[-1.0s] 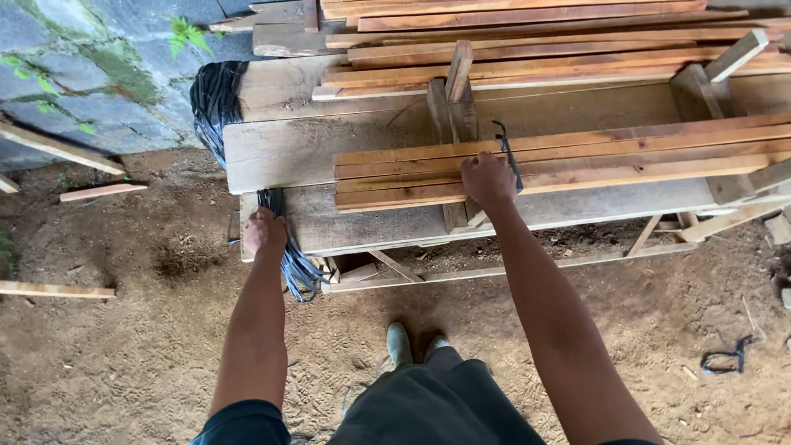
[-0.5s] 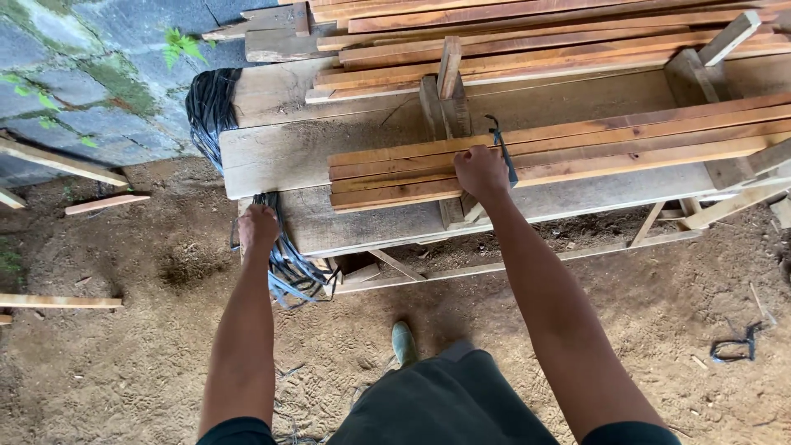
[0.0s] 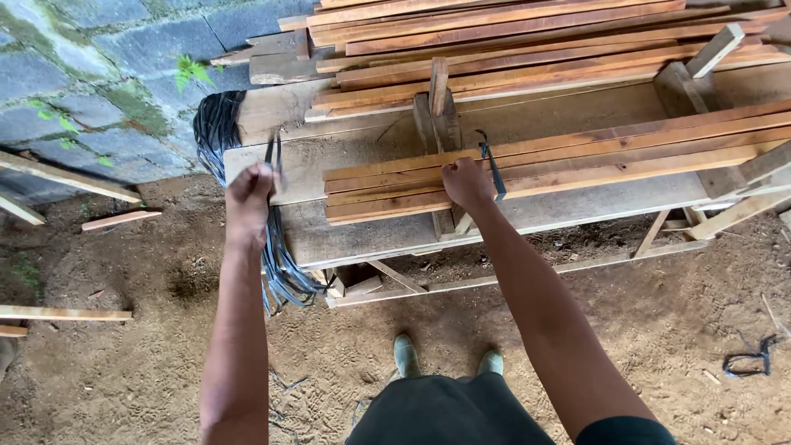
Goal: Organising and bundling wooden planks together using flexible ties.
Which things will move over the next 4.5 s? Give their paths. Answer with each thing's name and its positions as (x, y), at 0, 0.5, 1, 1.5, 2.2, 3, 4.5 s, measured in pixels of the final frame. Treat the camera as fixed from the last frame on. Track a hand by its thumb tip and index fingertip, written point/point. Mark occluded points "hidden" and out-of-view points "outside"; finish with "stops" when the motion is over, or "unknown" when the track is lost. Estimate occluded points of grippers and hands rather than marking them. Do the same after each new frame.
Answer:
black flexible tie strip: (272, 161) (421, 144) (522, 143) (597, 137) (605, 53) (644, 48) (705, 105)
left hand: (268, 168)/(277, 168) (422, 156)/(419, 147) (544, 148)/(548, 139) (504, 120)/(512, 122) (603, 45)/(606, 40) (605, 47)/(608, 50) (656, 185)/(662, 128)
right hand: (446, 170)/(451, 181) (436, 155)/(425, 148) (550, 171)/(544, 190) (721, 154)/(711, 154) (702, 86)/(721, 28) (692, 52)/(689, 58) (704, 105)/(696, 108)

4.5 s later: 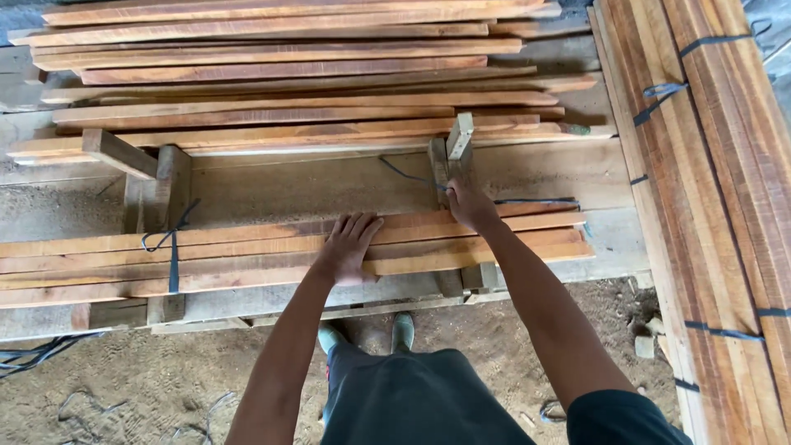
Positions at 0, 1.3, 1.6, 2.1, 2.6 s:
black flexible tie strip: (455, 192) (439, 209) (435, 201) (420, 238) (406, 272)
left hand: (371, 279)/(382, 220) (425, 274)/(421, 267) (430, 270)/(427, 264) (435, 277)/(434, 273) (397, 292)/(397, 279)
right hand: (449, 192)/(450, 191) (430, 203)/(443, 214) (428, 195)/(445, 204) (430, 192)/(452, 202) (436, 201)/(439, 202)

